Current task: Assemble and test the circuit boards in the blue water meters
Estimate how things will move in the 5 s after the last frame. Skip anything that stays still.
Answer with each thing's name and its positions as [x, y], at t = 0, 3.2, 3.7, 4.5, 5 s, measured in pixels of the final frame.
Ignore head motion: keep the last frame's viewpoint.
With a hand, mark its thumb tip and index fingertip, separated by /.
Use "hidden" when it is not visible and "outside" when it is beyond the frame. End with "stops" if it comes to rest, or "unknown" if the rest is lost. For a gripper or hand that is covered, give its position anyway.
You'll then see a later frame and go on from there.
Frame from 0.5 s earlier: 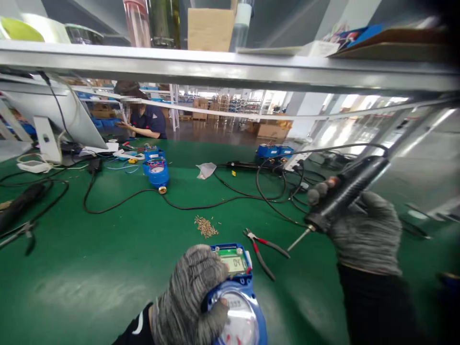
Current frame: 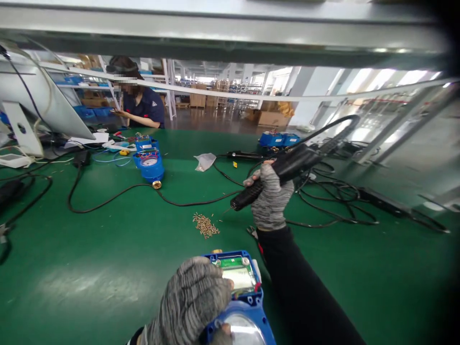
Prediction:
black electric screwdriver: [277, 175] hidden hidden [263, 179] [266, 183]
blue water meter: [236, 305] [237, 337] [238, 337] [232, 312] [232, 312]
left hand: [225, 331]/[231, 294] [224, 316]/[224, 281] [225, 316]/[227, 284] [153, 224]/[162, 220] [180, 230]/[182, 222]

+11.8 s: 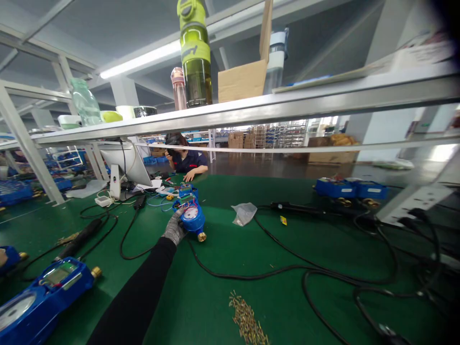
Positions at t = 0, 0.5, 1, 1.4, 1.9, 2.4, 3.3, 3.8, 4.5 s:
blue water meter: [190, 215] outside hidden hidden hidden hidden hidden hidden hidden
green circuit board with LCD: [186, 198] outside outside outside outside outside outside outside outside
left hand: [182, 209]/[187, 212] outside outside outside outside outside outside outside outside

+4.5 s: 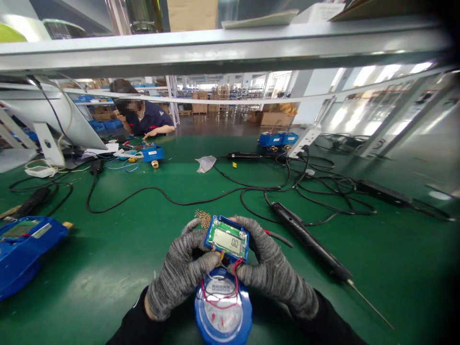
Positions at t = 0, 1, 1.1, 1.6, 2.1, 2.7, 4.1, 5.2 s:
green circuit board with LCD: [228, 239] [240, 240] [240, 240] [231, 240] [231, 243] [231, 238] [239, 236] [235, 239]
left hand: [221, 256]/[219, 256] [213, 248]/[218, 252] [216, 251]/[220, 258] [216, 250]/[215, 258] [217, 247]/[214, 242] [210, 250]/[209, 256] [204, 245]/[203, 243] [210, 248]/[207, 244]
right hand: [232, 268]/[235, 222] [235, 264]/[242, 219] [236, 264]/[242, 219] [225, 265]/[237, 219] [223, 266]/[241, 224] [223, 258]/[239, 219] [231, 255]/[250, 219] [228, 258]/[249, 220]

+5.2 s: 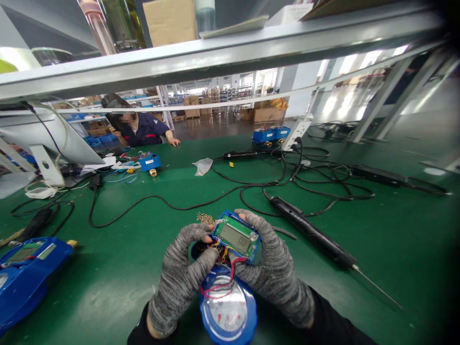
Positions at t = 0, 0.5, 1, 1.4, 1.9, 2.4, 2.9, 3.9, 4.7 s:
left hand: [212, 249]/[209, 246] [212, 249]/[207, 250] [213, 252]/[217, 249] [214, 247]/[208, 236] [218, 249]/[222, 243] [217, 250]/[214, 247] [212, 250]/[211, 253] [220, 251]/[220, 258] [220, 251]/[223, 253]
right hand: [230, 257]/[246, 218] [229, 263]/[243, 221] [232, 251]/[246, 215] [232, 251]/[240, 217] [231, 253]/[240, 219] [227, 257]/[240, 220] [228, 266]/[242, 224] [235, 251]/[241, 220] [232, 251]/[240, 219]

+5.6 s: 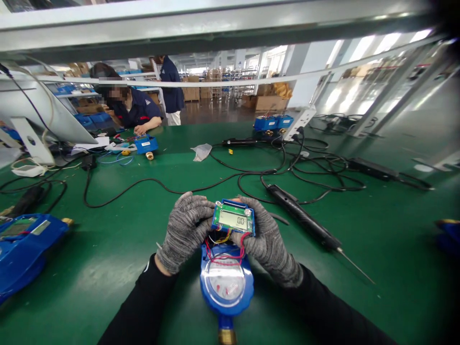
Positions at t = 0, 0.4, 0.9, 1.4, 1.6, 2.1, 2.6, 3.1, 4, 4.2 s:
green circuit board with LCD: [233, 218] [232, 218] [219, 212] [220, 217] [215, 216] [218, 218] [217, 222] [219, 227] [216, 224] [219, 224]
left hand: [213, 219]/[214, 217] [213, 237]/[214, 194] [223, 233]/[206, 200] [231, 237]/[216, 198] [226, 229]/[212, 197] [226, 232]/[214, 198] [222, 236]/[213, 202] [223, 244]/[215, 208] [221, 238]/[212, 205] [223, 235]/[217, 204]
right hand: [231, 239]/[237, 202] [234, 237]/[239, 201] [252, 220]/[250, 216] [236, 234]/[234, 238] [239, 227]/[238, 233] [242, 231]/[243, 233] [246, 231]/[244, 232] [245, 233]/[245, 237] [243, 230]/[239, 226] [247, 231]/[245, 235]

